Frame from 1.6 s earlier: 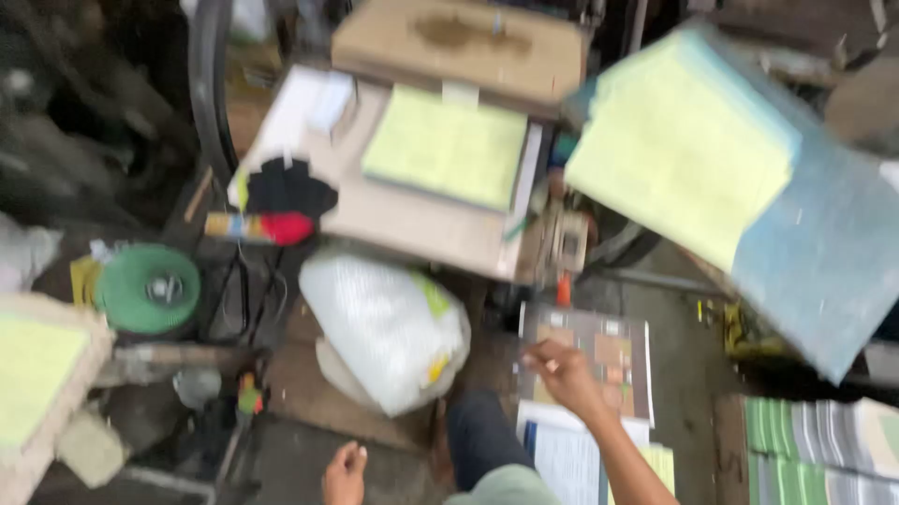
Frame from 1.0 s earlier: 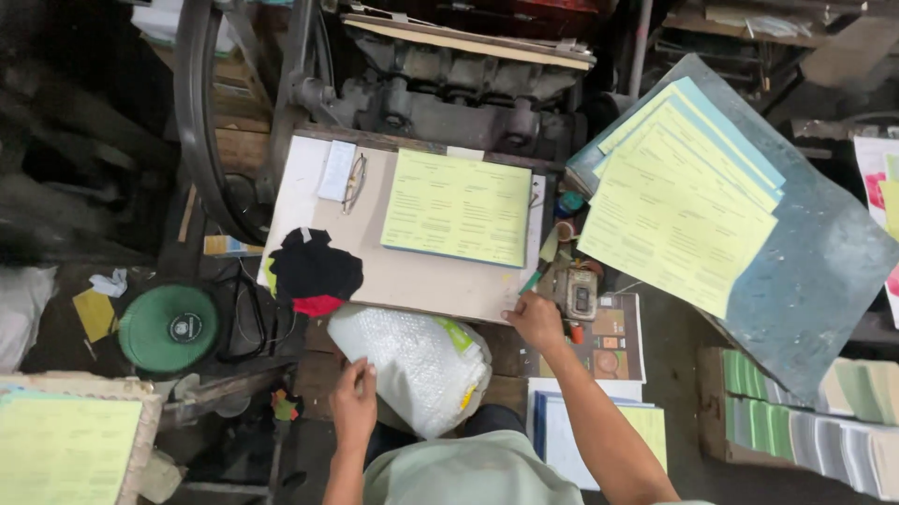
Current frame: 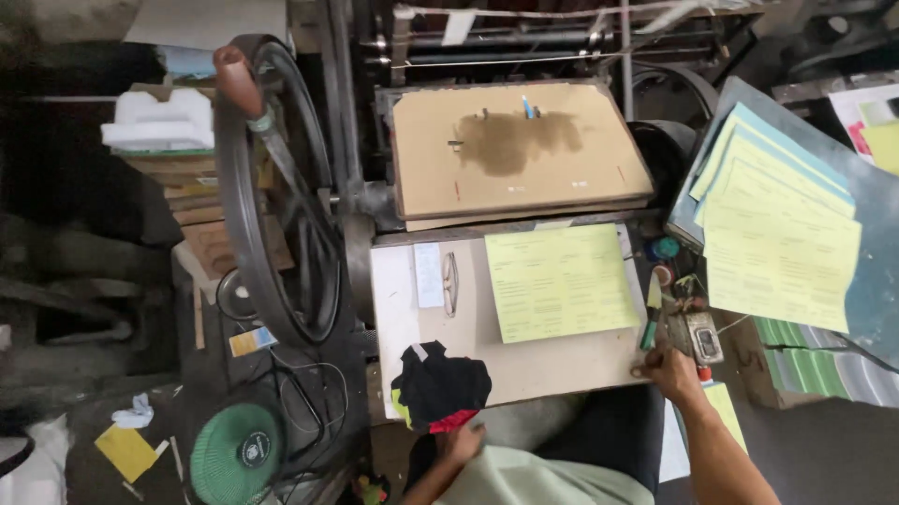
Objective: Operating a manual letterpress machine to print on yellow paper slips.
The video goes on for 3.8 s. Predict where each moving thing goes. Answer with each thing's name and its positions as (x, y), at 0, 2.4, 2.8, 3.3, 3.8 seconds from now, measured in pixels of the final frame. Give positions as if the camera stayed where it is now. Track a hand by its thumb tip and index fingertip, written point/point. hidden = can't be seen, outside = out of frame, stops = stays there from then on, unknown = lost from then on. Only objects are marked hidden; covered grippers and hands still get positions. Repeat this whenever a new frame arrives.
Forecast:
green-handled ink knife: (652, 310) (652, 310) (652, 333) (680, 346) (700, 306)
left hand: (491, 426)/(470, 413) (499, 435)/(485, 416) (470, 437)/(451, 429) (547, 355)/(511, 309) (553, 359)/(515, 307)
right hand: (635, 370)/(651, 363) (626, 354)/(653, 336) (645, 337)/(659, 322) (685, 363)/(680, 343) (726, 323)/(712, 309)

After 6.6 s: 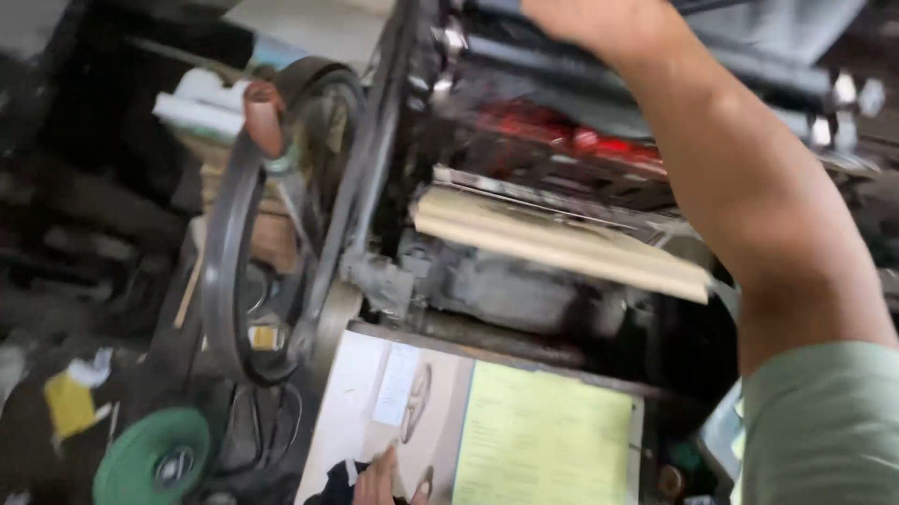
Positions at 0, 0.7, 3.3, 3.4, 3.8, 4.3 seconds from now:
press lever with reddish-brown handle: (263, 119) hidden hidden hidden (167, 354) (305, 396)
yellow paper slip: outside outside (569, 288) (552, 272) (514, 440) (514, 440)
left hand: (422, 488)/(389, 454) (439, 462)/(422, 436) unknown
right hand: (536, 28)/(541, 18) outside (633, 346)/(620, 341) (612, 328)/(599, 323) (670, 474)/(697, 446) outside

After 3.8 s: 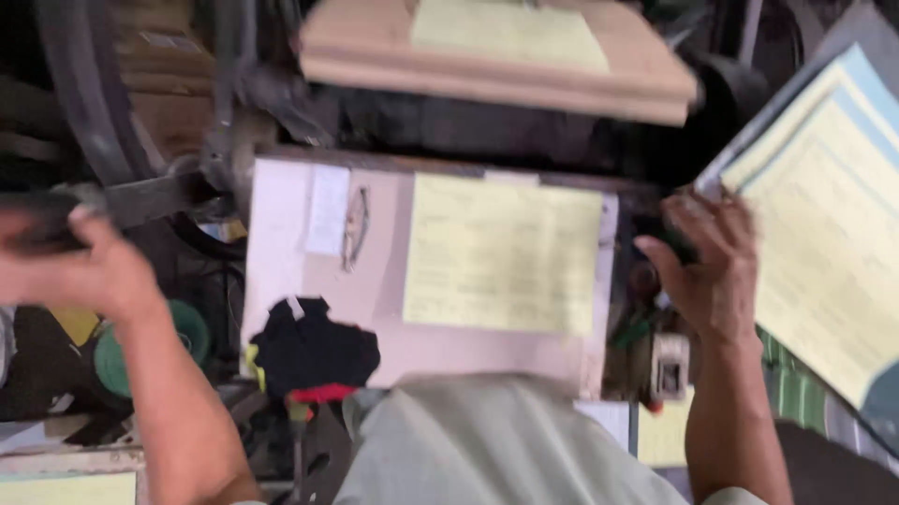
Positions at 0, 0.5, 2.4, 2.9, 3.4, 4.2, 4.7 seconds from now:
press lever with reddish-brown handle: (35, 227) (267, 254) stops
yellow paper slip: (836, 252) (864, 279) hidden hidden (494, 273) (495, 262) (495, 262)
yellow paper slip: hidden hidden (773, 280) (679, 177) (524, 74) hidden hidden
yellow paper slip: hidden hidden hidden hidden (837, 264) (869, 313) (793, 288)
left hand: (87, 231)/(13, 225) (643, 314)/(677, 287) unknown
right hand: (641, 247)/(671, 209) (772, 317)/(778, 304) (814, 353)/(811, 349) (764, 251)/(746, 253) (613, 116)/(599, 110) (781, 345)/(802, 327) (808, 377)/(793, 368)

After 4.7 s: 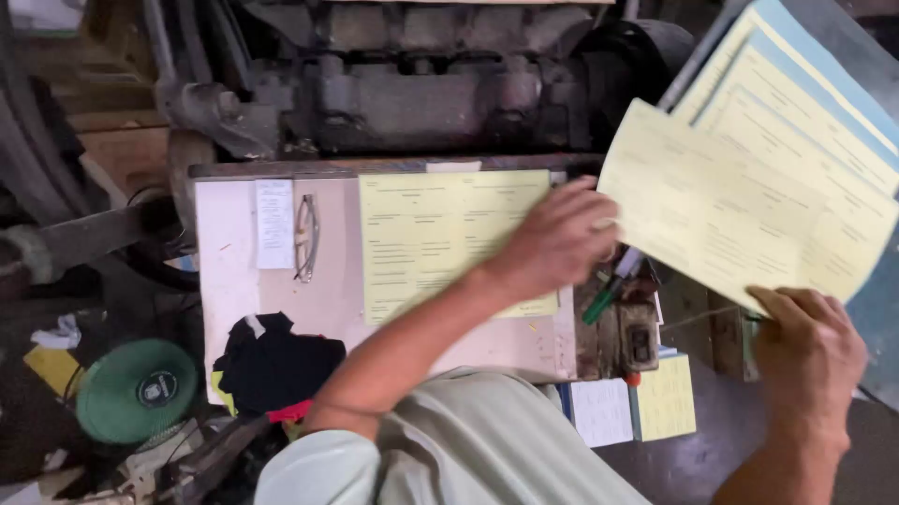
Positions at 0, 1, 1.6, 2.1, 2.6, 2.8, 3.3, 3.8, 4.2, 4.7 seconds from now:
yellow paper slip: hidden (421, 234) (459, 225) (459, 225) (459, 225) (459, 225) hidden hidden hidden hidden
yellow paper slip: (737, 217) (440, 44) hidden hidden hidden (449, 191) (455, 231) (455, 231) (455, 231) (447, 253)
yellow paper slip: hidden (763, 198) (760, 240) (722, 211) (753, 216) (761, 222) (726, 227) (748, 234) (682, 159) (475, 52)
left hand: (592, 228)/(615, 218) (355, 305)/(359, 270) (419, 290)/(394, 233) (613, 221)/(615, 213) unknown
right hand: (769, 307)/(754, 300) (500, 96)/(496, 65) (735, 271)/(742, 249) (719, 278)/(700, 262) (753, 278)/(759, 265) (758, 280)/(768, 266) (738, 270)/(740, 259) (727, 254)/(707, 240) (695, 244)/(674, 236) (562, 96)/(556, 97)

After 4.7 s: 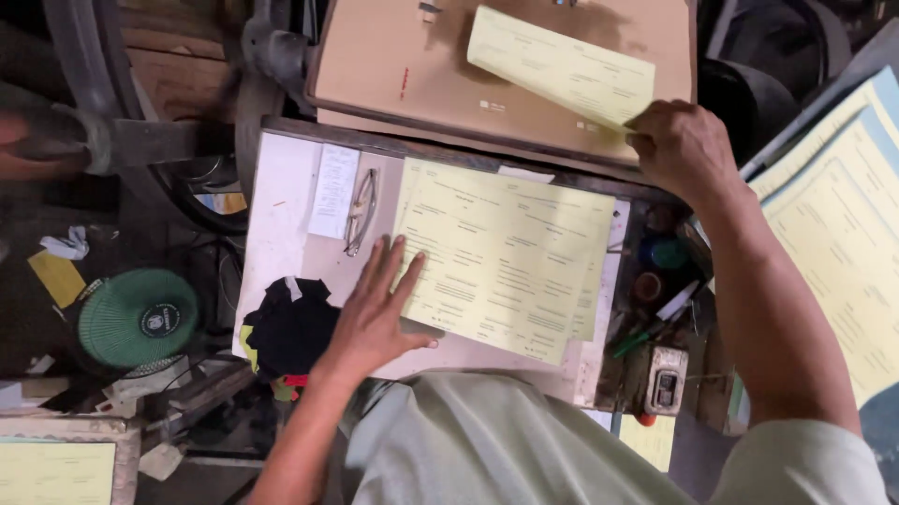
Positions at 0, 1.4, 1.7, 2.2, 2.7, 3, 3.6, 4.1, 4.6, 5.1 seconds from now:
yellow paper slip: (489, 261) (519, 270) (519, 270) (519, 270) hidden hidden hidden hidden hidden hidden
yellow paper slip: (562, 67) hidden (546, 29) (510, 167) (507, 236) (499, 247) (499, 247) (499, 247) hidden hidden
yellow paper slip: (836, 238) (808, 295) (680, 218) (545, 43) hidden hidden hidden (480, 86) (475, 248) (502, 258)
yellow paper slip: hidden hidden (882, 265) (882, 265) (882, 265) (783, 299) (781, 285) (584, 88) (523, 46) (520, 46)
left hand: (432, 345)/(423, 249) (694, 302)/(701, 296) (533, 148)/(522, 74) (407, 205)/(427, 180) (450, 319)/(437, 263) (451, 317)/(433, 256) (657, 297)/(664, 291) (447, 146)/(442, 94) (410, 321)/(394, 264) (438, 322)/(417, 256)
right hand: (638, 129)/(631, 128) (766, 364)/(756, 344) (750, 318)/(735, 309) (631, 104)/(622, 101) (629, 204)/(643, 174) (728, 317)/(770, 301) (730, 360)/(724, 349) (665, 165)/(656, 169) (564, 121)/(573, 83) (688, 319)/(749, 289)

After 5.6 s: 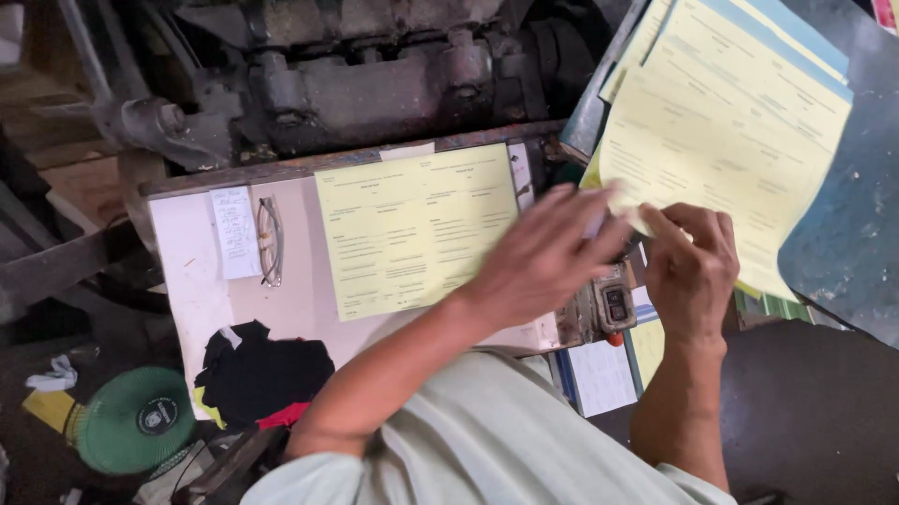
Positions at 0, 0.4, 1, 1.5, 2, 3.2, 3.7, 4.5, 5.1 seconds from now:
yellow paper slip: (352, 38) (347, 39) (396, 246) (418, 236) (418, 236) hidden hidden hidden hidden
yellow paper slip: (709, 175) (589, 156) (353, 33) hidden hidden (346, 248) (408, 249) stops
yellow paper slip: hidden (663, 150) (663, 150) (663, 150) (739, 175) (327, 45) (333, 44) (345, 42) (332, 221)
yellow paper slip: hidden hidden hidden hidden hidden (660, 145) (669, 170) (641, 180) (359, 37)
left hand: (598, 264)/(610, 207) (416, 147)/(386, 72) (320, 325)/(319, 292) (385, 325)/(341, 271) (603, 271)/(610, 209) (354, 339)/(302, 288) (390, 317)/(346, 255) (449, 159)/(444, 126) (290, 311)/(299, 281)
right hand: (656, 229)/(647, 220) (683, 219)/(661, 222) (450, 61)/(439, 55) (541, 211)/(557, 158) (655, 236)/(653, 220) (420, 96)/(411, 65) (616, 233)/(627, 196) (734, 253)/(711, 250) (443, 62)/(439, 58)

